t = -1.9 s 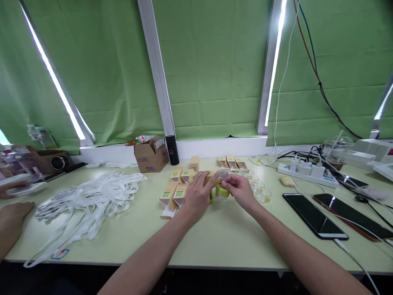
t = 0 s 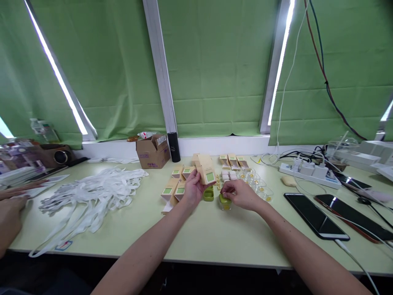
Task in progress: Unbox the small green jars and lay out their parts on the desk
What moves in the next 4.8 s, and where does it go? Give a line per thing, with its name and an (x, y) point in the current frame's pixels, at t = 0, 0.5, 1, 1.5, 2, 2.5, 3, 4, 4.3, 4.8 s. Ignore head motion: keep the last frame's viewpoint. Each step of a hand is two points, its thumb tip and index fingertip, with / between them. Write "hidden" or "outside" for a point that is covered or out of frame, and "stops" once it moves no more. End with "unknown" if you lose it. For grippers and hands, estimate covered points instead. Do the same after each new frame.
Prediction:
small tan carton with green label: (205, 170) (208, 172) (216, 169) (219, 166) (219, 167) (219, 167) (220, 168) stops
left hand: (201, 172)/(202, 166) (203, 173)/(205, 168) (207, 173)/(207, 165) (218, 175)/(215, 163) (215, 181)/(214, 165) (218, 177)/(214, 164) (215, 187)/(215, 164) (213, 177)/(213, 166) (220, 182)/(214, 166) (221, 185)/(212, 165)
right hand: (226, 195)/(223, 196) (219, 177)/(218, 176) (219, 172)/(219, 172) (223, 169)/(223, 169) (223, 169)/(222, 171) (223, 170)/(222, 171) (226, 169)/(223, 170) (225, 169)/(219, 172) stops

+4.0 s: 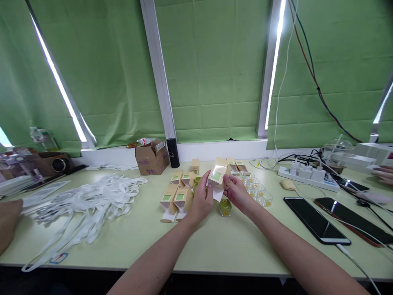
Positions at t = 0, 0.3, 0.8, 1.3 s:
left hand: (212, 183)/(212, 171) (220, 188)/(213, 171) (221, 191)/(211, 171) (214, 180)/(212, 180)

